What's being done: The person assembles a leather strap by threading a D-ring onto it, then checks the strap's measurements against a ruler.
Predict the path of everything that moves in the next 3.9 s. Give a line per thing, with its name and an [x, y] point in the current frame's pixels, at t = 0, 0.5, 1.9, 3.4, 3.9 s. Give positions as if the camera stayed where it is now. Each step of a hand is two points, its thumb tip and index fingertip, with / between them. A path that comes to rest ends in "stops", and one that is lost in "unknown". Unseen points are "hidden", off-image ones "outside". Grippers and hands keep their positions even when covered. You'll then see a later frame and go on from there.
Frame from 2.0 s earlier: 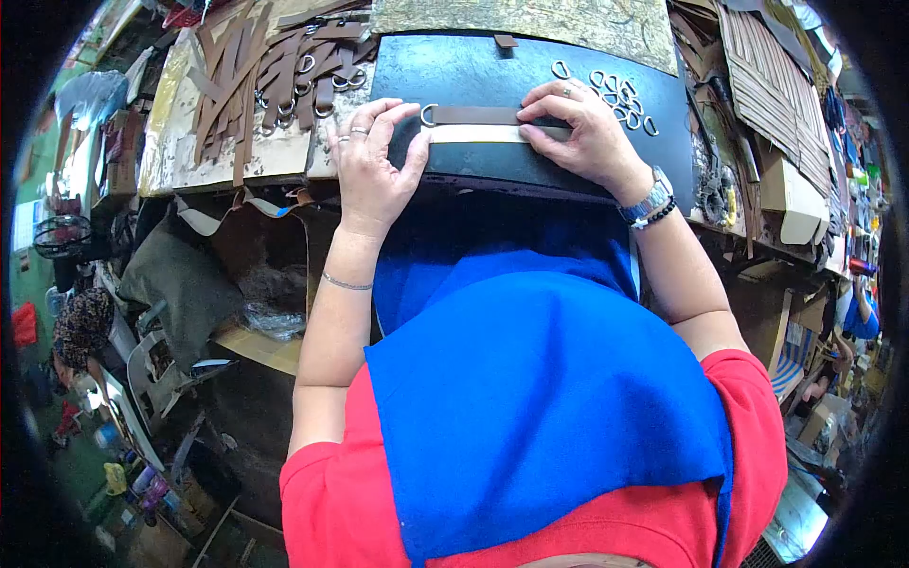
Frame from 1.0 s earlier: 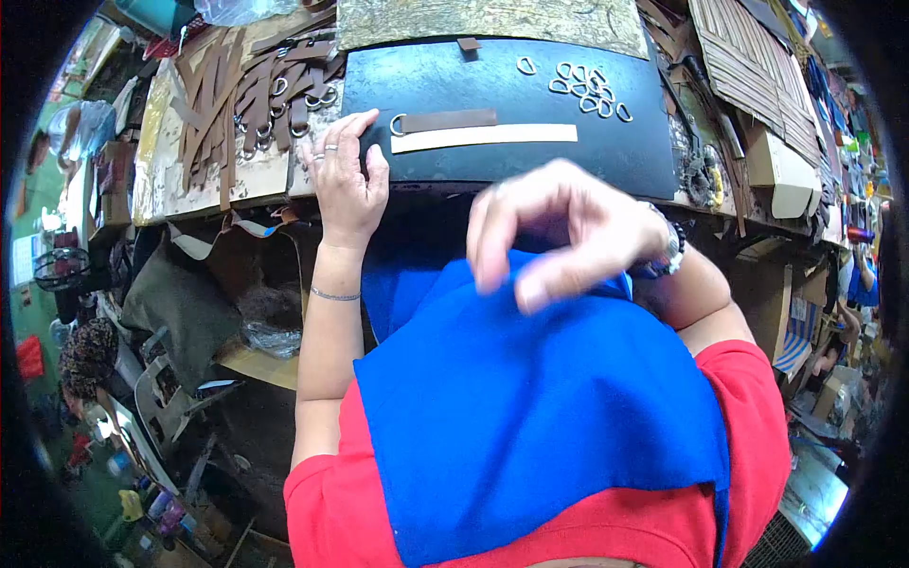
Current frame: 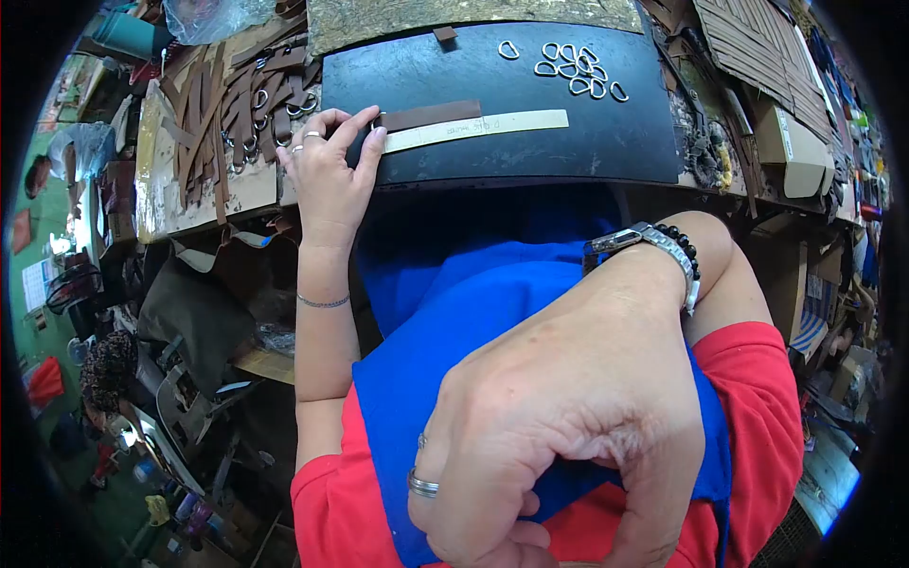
brown leather strap with D-ring: [429, 115] [431, 111] [428, 111] [428, 89] [423, 80]
left hand: [381, 134]/[375, 114] [383, 133]/[370, 114] [380, 152]/[362, 120] [424, 190]/[400, 157] [444, 203]/[425, 164]
right hand: outside/[570, 558] outside/[583, 554] [473, 393]/[419, 311] [468, 72]/[463, 61] [470, 106]/[464, 85]

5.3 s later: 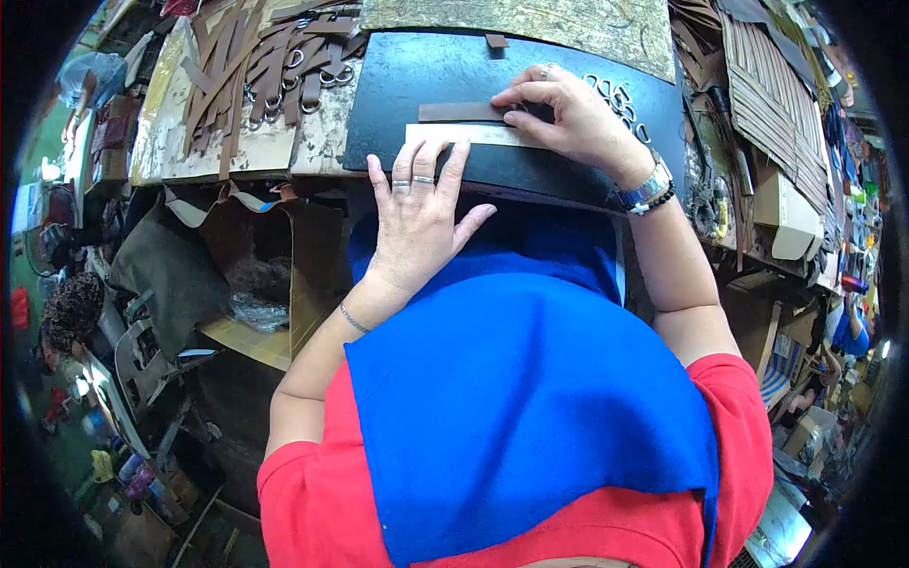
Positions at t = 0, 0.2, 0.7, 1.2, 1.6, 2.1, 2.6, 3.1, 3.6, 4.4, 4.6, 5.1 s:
brown leather strap with D-ring: [466, 111] [466, 114] [469, 113] [455, 87] [439, 121] [458, 116] stops
cream paper ruler strip: [493, 135] [493, 135] [493, 135] [497, 137] [499, 136] [581, 67] [497, 127] [488, 143] [493, 146] [497, 152] [497, 148] [521, 104]
left hand: [486, 211]/[463, 141] [488, 212]/[463, 141] [490, 206]/[462, 138] [456, 103]/[446, 91] [398, 108]/[421, 93] [430, 119]/[423, 90] [420, 133]/[415, 114] [396, 135]/[412, 94] [403, 149]/[404, 107] [418, 156]/[425, 140] [409, 150]/[419, 133] [440, 157]/[439, 145]
right hand: [511, 120]/[499, 105] [512, 123]/[500, 107] [515, 125]/[508, 103] [551, 147]/[552, 141] [563, 147]/[557, 135] [634, 84]/[626, 72] [555, 128]/[547, 117] [520, 158]/[527, 141] [529, 160]/[529, 148] [542, 154]/[531, 136] [552, 145]/[541, 130] [535, 100]/[505, 87]

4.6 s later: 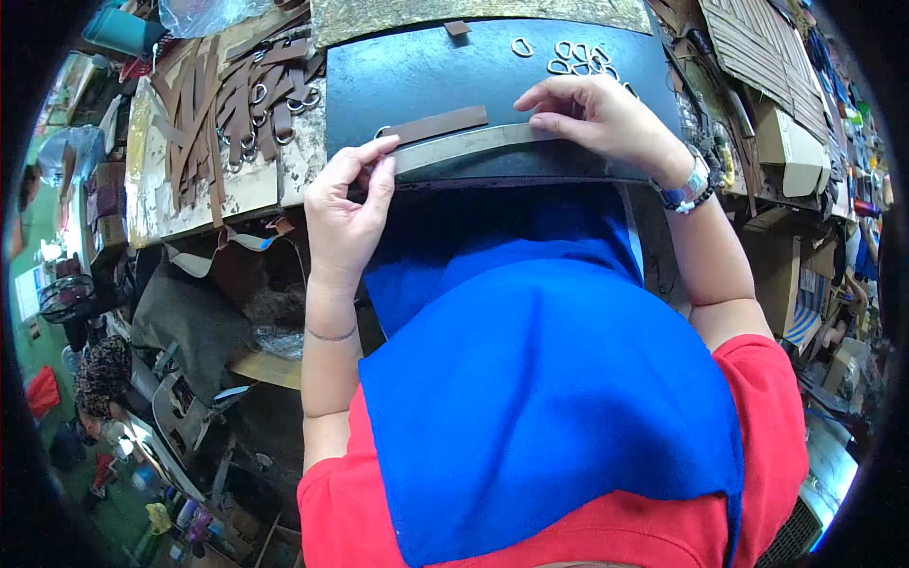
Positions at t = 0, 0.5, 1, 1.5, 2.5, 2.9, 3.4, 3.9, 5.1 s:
cream paper ruler strip: [481, 138] [499, 84] [421, 137] [413, 125] [385, 104] [384, 103] [392, 102] stops
left hand: [389, 162]/[395, 142] [420, 163]/[418, 151] [360, 141]/[338, 107] [351, 141]/[329, 123] [389, 147]/[380, 128] [398, 144]/[389, 134] [381, 140]/[367, 118] [381, 140]/[372, 122] [396, 143]/[361, 97]
right hand: [535, 124]/[521, 111] [504, 84]/[471, 76] [483, 137]/[461, 121] [509, 101]/[501, 98] [487, 85]/[477, 69] [488, 85]/[477, 67] [494, 114]/[480, 71] [493, 114]/[482, 83] [492, 117]/[479, 84]

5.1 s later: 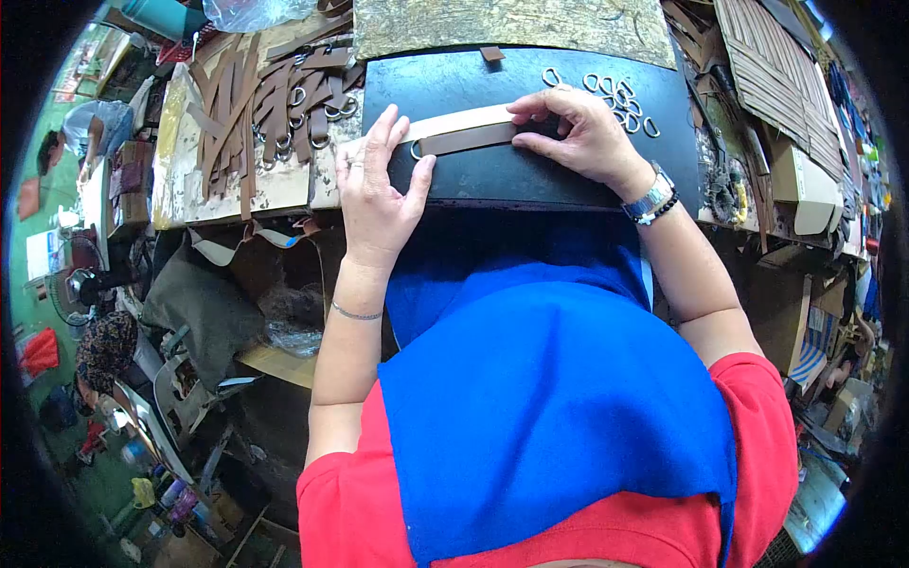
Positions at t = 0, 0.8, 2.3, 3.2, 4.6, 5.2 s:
left hand: [428, 160]/[399, 113] [406, 136]/[408, 97] [395, 148]/[376, 129] [431, 154]/[402, 139] [436, 155]/[418, 141] [440, 155]/[423, 138]
right hand: [520, 143]/[510, 111] [524, 120]/[516, 97] [543, 113]/[528, 101] [533, 120]/[524, 108] [539, 111]/[526, 95] [535, 110]/[524, 94]

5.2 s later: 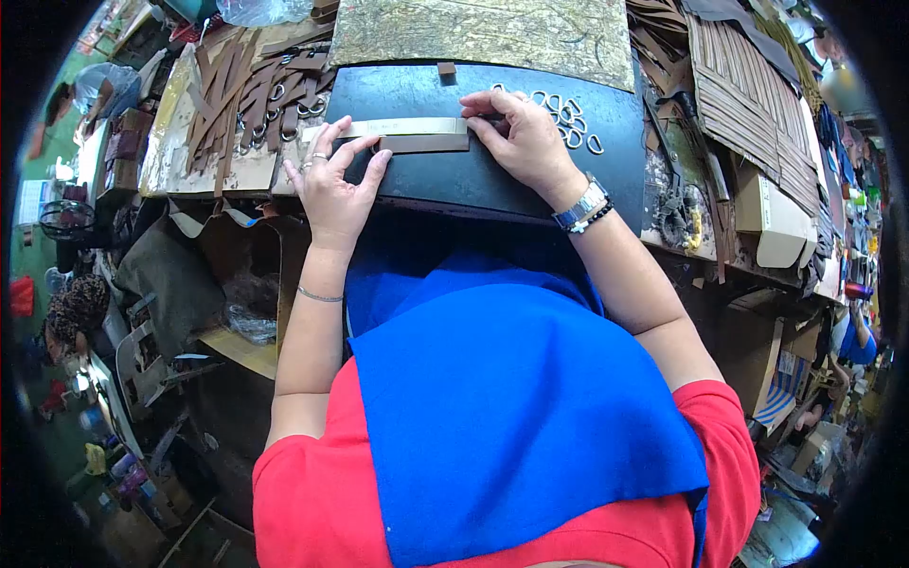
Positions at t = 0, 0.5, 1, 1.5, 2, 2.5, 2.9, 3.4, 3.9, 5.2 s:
right hand: [473, 120]/[464, 105] [466, 145]/[461, 118] [466, 144]/[463, 121] [470, 144]/[463, 120] [481, 177]/[481, 151] [480, 181]/[469, 162] stops

